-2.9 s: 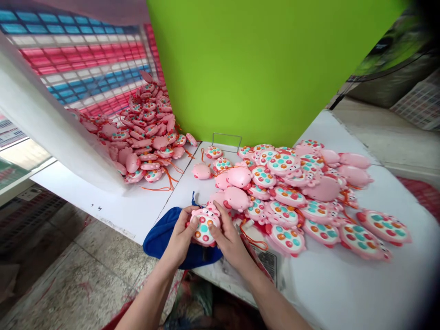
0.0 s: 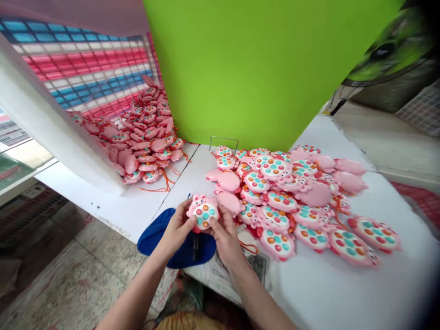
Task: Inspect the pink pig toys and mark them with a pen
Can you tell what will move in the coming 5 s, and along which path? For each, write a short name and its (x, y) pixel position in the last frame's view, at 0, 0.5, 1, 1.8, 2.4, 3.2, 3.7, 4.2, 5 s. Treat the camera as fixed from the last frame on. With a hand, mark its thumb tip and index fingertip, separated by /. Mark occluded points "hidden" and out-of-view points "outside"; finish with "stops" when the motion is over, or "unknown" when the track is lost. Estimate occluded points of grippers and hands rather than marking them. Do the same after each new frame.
pink pig toy: (203, 213) (204, 222) (200, 218) (235, 163) stops
pink pig toy: hidden hidden hidden hidden (156, 175) (207, 217) (199, 226) (197, 226) (202, 246)
pink pig toy: hidden hidden hidden hidden (135, 195) (135, 195) (135, 195) (135, 195) (180, 213)
left hand: (197, 214)/(195, 200) (207, 231)/(198, 203) (206, 231)/(190, 200) (147, 170)/(152, 167) (159, 178)/(164, 173) (201, 229)/(196, 206) (206, 243)/(195, 205) (189, 221)/(189, 204) (177, 210)/(175, 197)
right hand: (212, 218)/(215, 203) (209, 219)/(207, 209) (211, 217)/(208, 208) (204, 221)/(197, 215) (201, 223)/(193, 222) (211, 220)/(213, 204) unknown

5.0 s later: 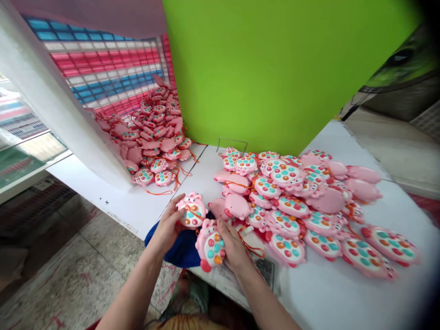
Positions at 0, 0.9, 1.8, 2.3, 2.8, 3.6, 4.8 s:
pink pig toy: (211, 246) (204, 260) (205, 262) (209, 258) (268, 171) hidden hidden
pink pig toy: (192, 211) (197, 216) (203, 219) (208, 215) (261, 162) hidden hidden
pink pig toy: (164, 178) (164, 178) (164, 178) (168, 180) (173, 196) (221, 226) (212, 230)
left hand: (187, 208)/(185, 195) (199, 211)/(192, 204) (195, 216)/(196, 195) (174, 184)/(167, 179) (179, 200)/(171, 194) (223, 236)/(208, 203) (208, 225)/(208, 209)
right hand: (218, 221)/(212, 229) (202, 233)/(197, 226) (203, 232)/(202, 239) (209, 226)/(215, 238) (271, 156)/(269, 160) (232, 215)/(223, 211) (219, 229)/(217, 209)

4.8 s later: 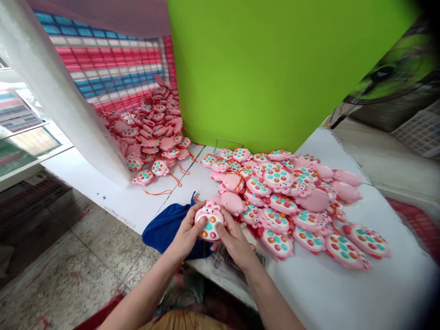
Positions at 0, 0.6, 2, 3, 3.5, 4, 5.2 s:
pink pig toy: (160, 168) (160, 168) (191, 191) (207, 216) (203, 215) (199, 215) (190, 236)
left hand: (205, 218)/(205, 204) (209, 233)/(200, 205) (187, 194)/(186, 185) (216, 239)/(203, 198) (208, 224)/(197, 197) (203, 225)/(193, 197) (197, 233)/(193, 215)
right hand: (215, 223)/(214, 206) (220, 222)/(216, 208) (201, 222)/(207, 198) (211, 214)/(210, 206) (217, 214)/(210, 204) unknown

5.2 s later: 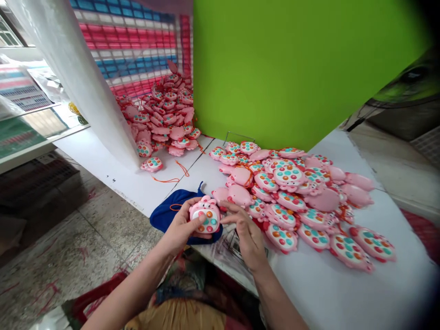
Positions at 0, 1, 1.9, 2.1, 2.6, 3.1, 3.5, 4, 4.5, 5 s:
pink pig toy: (206, 216) (198, 222) (199, 224) (198, 225) (198, 225) (198, 223) (201, 221) (203, 231) (203, 232) (200, 229)
small white eraser block: hidden (229, 213) (237, 217) (235, 213) (207, 214) (216, 214) (222, 218) (218, 229) (213, 230) (208, 225)
left hand: (207, 217)/(203, 201) (202, 219)/(197, 210) (201, 221)/(199, 213) (201, 221)/(199, 213) (201, 222)/(199, 213) (200, 219)/(199, 207) (202, 210)/(203, 207) (202, 209)/(206, 214) (206, 210)/(204, 219) (205, 209)/(202, 217)
right hand: (238, 220)/(221, 224) (234, 224)/(229, 220) (239, 220)/(237, 213) (238, 218)/(238, 205) (206, 218)/(205, 212) (215, 215)/(214, 211) (221, 216)/(221, 213) (219, 233)/(219, 229) (213, 228)/(213, 228) (207, 225)/(212, 230)

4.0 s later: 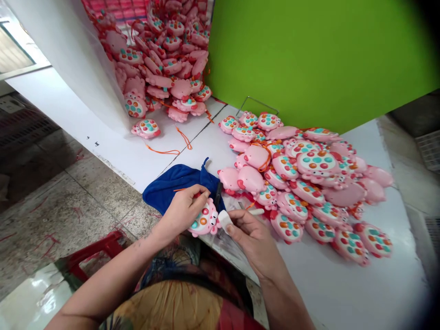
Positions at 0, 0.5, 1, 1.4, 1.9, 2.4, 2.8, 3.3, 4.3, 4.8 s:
pink pig toy: (204, 218) (203, 217) (200, 214) (199, 215) (201, 216) (202, 215) (203, 215) (276, 136) (300, 141) (300, 141)
pink pig toy: (146, 128) (146, 128) (146, 128) (146, 128) (146, 128) (146, 128) (146, 128) (146, 128) (222, 183) (221, 201)
small white eraser block: (225, 220) (218, 219) (212, 212) (210, 213) (213, 217) (222, 214) (227, 212) (233, 199) hidden hidden
left hand: (207, 194)/(210, 199) (210, 193)/(206, 203) (209, 192)/(203, 201) (209, 192)/(202, 199) (209, 193)/(202, 199) (205, 192)/(200, 199) (203, 190)/(199, 197) (281, 137)/(275, 120) (218, 195)/(227, 183) (228, 196)/(224, 178)
right hand: (226, 225)/(225, 218) (218, 218)/(217, 216) (211, 213)/(215, 217) (210, 213)/(214, 216) (210, 215)/(213, 218) (222, 208)/(220, 210) (230, 210)/(228, 211) (237, 204)/(229, 196) (260, 189)/(235, 179) (244, 201)/(233, 188)

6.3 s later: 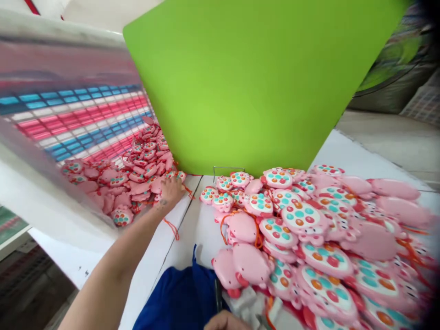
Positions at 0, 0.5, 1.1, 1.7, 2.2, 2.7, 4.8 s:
pink pig toy: hidden hidden (164, 238) (197, 318) (209, 310) (207, 325) outside
pink pig toy: hidden hidden (141, 235) (132, 305) (128, 308) (129, 304) (129, 304)
pink pig toy: (178, 177) (181, 177) (184, 213) (189, 226) stops
left hand: (186, 190)/(182, 181) (184, 185)/(179, 176) (177, 219)/(182, 203) outside/(200, 299) (159, 304)/(144, 278) (195, 321)/(197, 286) (187, 326)/(188, 282)

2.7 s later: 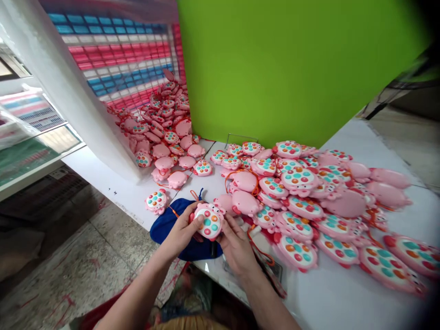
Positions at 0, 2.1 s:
right hand: (222, 220)/(218, 211) (200, 242)/(211, 210)

